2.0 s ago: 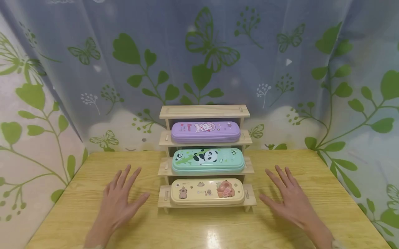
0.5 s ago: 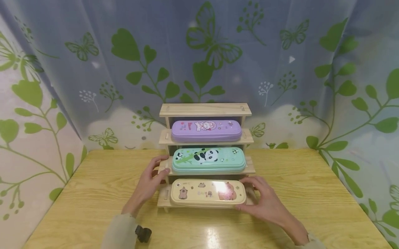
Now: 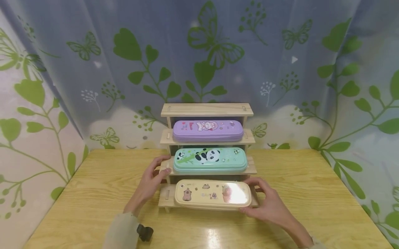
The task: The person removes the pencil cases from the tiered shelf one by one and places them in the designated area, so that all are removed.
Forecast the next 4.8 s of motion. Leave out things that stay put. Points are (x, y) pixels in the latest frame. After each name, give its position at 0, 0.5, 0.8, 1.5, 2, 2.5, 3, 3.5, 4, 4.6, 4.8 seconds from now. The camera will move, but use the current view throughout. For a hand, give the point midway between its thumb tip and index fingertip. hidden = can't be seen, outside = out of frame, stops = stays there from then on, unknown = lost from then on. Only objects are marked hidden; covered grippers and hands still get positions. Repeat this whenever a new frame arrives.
yellow capybara pencil case: (213, 194) (226, 192) (234, 192) (264, 194) (284, 195) (305, 190) (297, 180) (284, 174) (274, 175) stops
right hand: (240, 192) (251, 191) (259, 190) (287, 193) (310, 196) (331, 196) (316, 190) (296, 183) (282, 186) (281, 187) (281, 182)

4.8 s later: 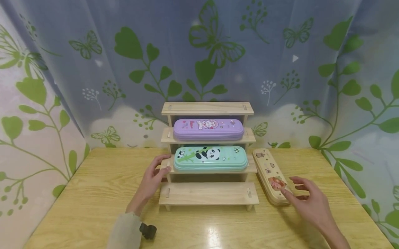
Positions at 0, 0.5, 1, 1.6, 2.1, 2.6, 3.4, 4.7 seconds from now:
mint green panda pencil case: (211, 158) (211, 158) (211, 158) (211, 158) (211, 163) (219, 165) (232, 170) (279, 168)
right hand: (281, 181) (262, 170) (245, 160) (237, 157) (238, 164) (241, 168) (255, 172) (303, 174)

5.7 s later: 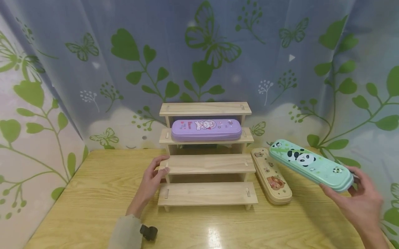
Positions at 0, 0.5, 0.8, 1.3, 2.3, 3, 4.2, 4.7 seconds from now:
mint green panda pencil case: (309, 165) (309, 167) (304, 166) (298, 170) (294, 172) stops
right hand: (327, 175) (320, 174) (316, 174) (307, 182) (289, 164) (257, 143) (232, 129) (231, 135)

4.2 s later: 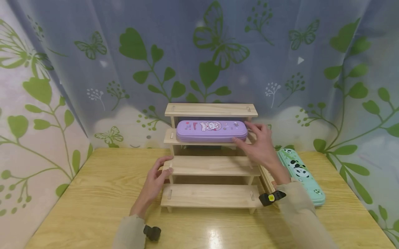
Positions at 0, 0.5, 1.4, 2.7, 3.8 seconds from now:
purple bunny pencil case: (212, 130) (211, 134) (216, 141) (266, 144) (315, 156)
right hand: (237, 130) (236, 137) (237, 149) (286, 160) (328, 174)

